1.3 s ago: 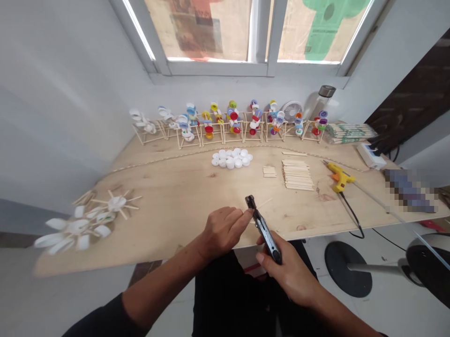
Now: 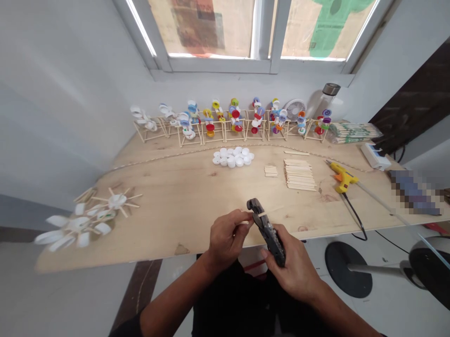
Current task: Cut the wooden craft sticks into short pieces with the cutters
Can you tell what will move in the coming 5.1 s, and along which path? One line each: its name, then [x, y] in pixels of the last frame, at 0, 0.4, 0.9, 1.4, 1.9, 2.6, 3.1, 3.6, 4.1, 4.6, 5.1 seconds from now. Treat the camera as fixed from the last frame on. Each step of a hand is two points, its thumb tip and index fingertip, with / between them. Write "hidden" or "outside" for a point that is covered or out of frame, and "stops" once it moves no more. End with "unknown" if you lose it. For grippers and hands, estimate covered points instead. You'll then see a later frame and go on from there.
black cutters: [268, 233] [268, 234] [268, 235] [267, 234] [267, 231] [262, 218] [264, 224] [266, 230] [267, 229] [263, 222] [265, 225]
wooden craft stick: [264, 213] [267, 216] [268, 217] [267, 216] [266, 213] [259, 201] [260, 205] [261, 209] [263, 209] [259, 202] [261, 205]
short wooden stick piece: [247, 222] [249, 228] [250, 228] [250, 226] [251, 223] [249, 206] [249, 208] stops
left hand: [248, 220]/[254, 220] [247, 224]/[254, 222] [249, 225]/[256, 222] [249, 222]/[255, 222] [250, 220]/[257, 220] [248, 208]/[252, 206] [247, 212]/[251, 210] [248, 218]/[253, 220] [248, 217]/[251, 223] [247, 212]/[252, 211] [248, 214]/[253, 216]
right hand: [266, 252]/[264, 235] [266, 250]/[264, 228] [266, 249]/[264, 228] [266, 248]/[265, 229] [268, 246]/[265, 232] [261, 233]/[264, 235] [263, 241]/[261, 231] [266, 247]/[265, 238] [266, 245]/[266, 238] [261, 237]/[265, 240] [264, 241]/[267, 238]

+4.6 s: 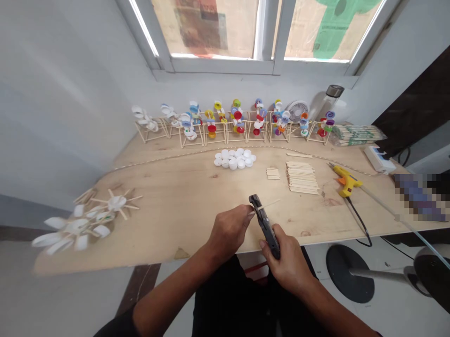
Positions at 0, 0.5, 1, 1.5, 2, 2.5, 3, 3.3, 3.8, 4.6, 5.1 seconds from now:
left hand: [250, 217]/[255, 216] [251, 220]/[256, 222] [253, 221]/[257, 221] [251, 221]/[255, 215] [254, 222]/[252, 230] [249, 220]/[251, 214] [249, 223]/[254, 223] [252, 222]/[251, 233] [249, 222]/[252, 223] [249, 216]/[251, 219] [249, 216]/[251, 219]

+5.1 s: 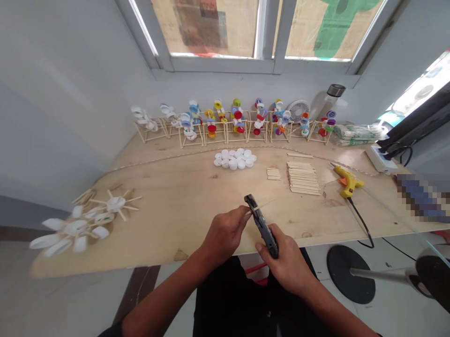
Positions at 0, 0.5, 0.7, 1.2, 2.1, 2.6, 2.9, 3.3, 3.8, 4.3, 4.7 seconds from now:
black cutters: [262, 227] [264, 229] [265, 227] [266, 231] [257, 217] [255, 211] [254, 214] [253, 208] [252, 204] [255, 207] [254, 207]
wooden craft stick: [258, 207] [259, 210] [260, 208] [262, 211] [253, 196] [250, 188] [248, 187] [244, 187] [233, 171] [255, 178] [264, 172]
short wooden stick piece: [247, 214] [246, 214] [246, 215] [248, 216] [242, 202] [241, 193] [239, 193] [238, 191] hidden hidden hidden
left hand: [250, 217]/[252, 220] [253, 218]/[254, 228] [249, 217]/[253, 219] [252, 220]/[251, 231] [242, 205]/[246, 202] [239, 196]/[242, 197] [236, 195]/[241, 193] [237, 193]/[243, 189] [235, 173]/[237, 181] [254, 181]/[246, 189] [255, 177]/[249, 187]
right hand: [261, 245]/[265, 245] [264, 246]/[267, 246] [263, 244]/[267, 244] [264, 248]/[267, 245] [259, 232]/[261, 231] [256, 223]/[258, 223] [258, 229]/[258, 223] [256, 222]/[257, 222] [256, 221]/[257, 223] [257, 221]/[257, 222] [255, 220]/[257, 219]

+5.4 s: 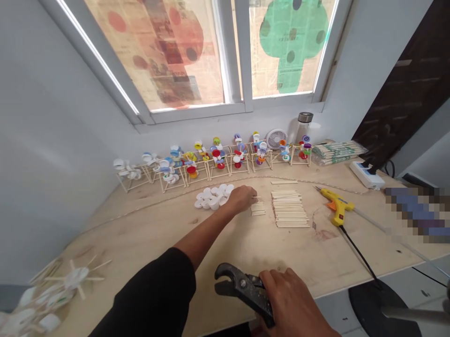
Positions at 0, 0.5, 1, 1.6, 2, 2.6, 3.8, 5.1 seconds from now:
black cutters: [247, 291] [250, 284] [274, 282] [292, 256] [293, 259] [300, 257] [300, 261] [303, 261]
left hand: [256, 202]/[254, 204] [258, 199]/[255, 203] [258, 198]/[252, 205] [231, 223]/[234, 226] [239, 213]/[241, 211] [222, 239]/[228, 235] [216, 239]/[224, 235] [221, 241]/[227, 240]
right hand: [265, 316]/[261, 293] [269, 314]/[262, 285] [276, 312]/[271, 296] [289, 264]/[275, 256] [292, 265]/[277, 255] [300, 266]/[285, 256] [301, 273]/[285, 261] [304, 271]/[288, 260]

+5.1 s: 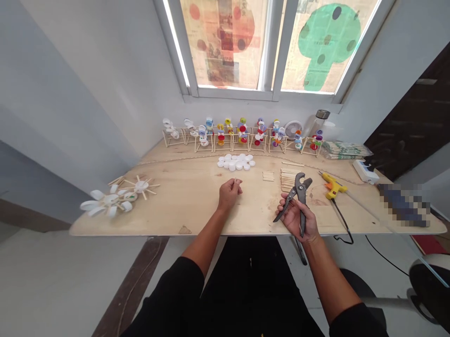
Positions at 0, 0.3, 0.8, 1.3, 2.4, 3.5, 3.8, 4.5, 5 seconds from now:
wooden craft stick: hidden hidden hidden hidden hidden hidden hidden [285, 189] [273, 188]
left hand: [240, 182]/[243, 185] [242, 182]/[244, 186] [255, 172]/[258, 173] [263, 170]/[265, 172] [270, 177]/[273, 175] [273, 182]/[276, 181] [282, 192]/[280, 193] stops

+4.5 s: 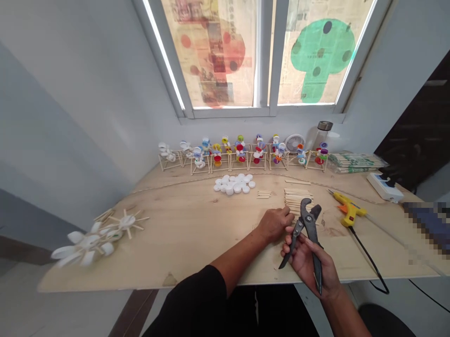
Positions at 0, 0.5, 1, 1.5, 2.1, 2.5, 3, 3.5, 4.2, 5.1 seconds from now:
black cutters: [307, 232] [304, 236] [305, 238] [289, 220] [277, 221] [278, 222] [284, 225] [291, 243] [274, 265] [265, 262]
wooden craft stick: [292, 215] [277, 216] [260, 216] [260, 226] [257, 228] [260, 228] [256, 222] [254, 220] [252, 236] [258, 233]
left hand: [290, 223]/[288, 223] [289, 220]/[289, 221] [258, 215]/[257, 220] [257, 235]/[253, 238] [260, 231]/[258, 243] [262, 233]/[261, 243] [256, 230]/[257, 236] [253, 228]/[254, 236] [248, 242]/[247, 253] [248, 240]/[247, 253]
right hand: [306, 238]/[294, 229] [306, 242]/[294, 232] [303, 244]/[290, 231] [277, 232]/[273, 218] [268, 237]/[263, 218] [269, 238]/[262, 219] [275, 239]/[270, 222] [280, 256]/[276, 241] [265, 283]/[262, 272] [255, 279]/[255, 267]

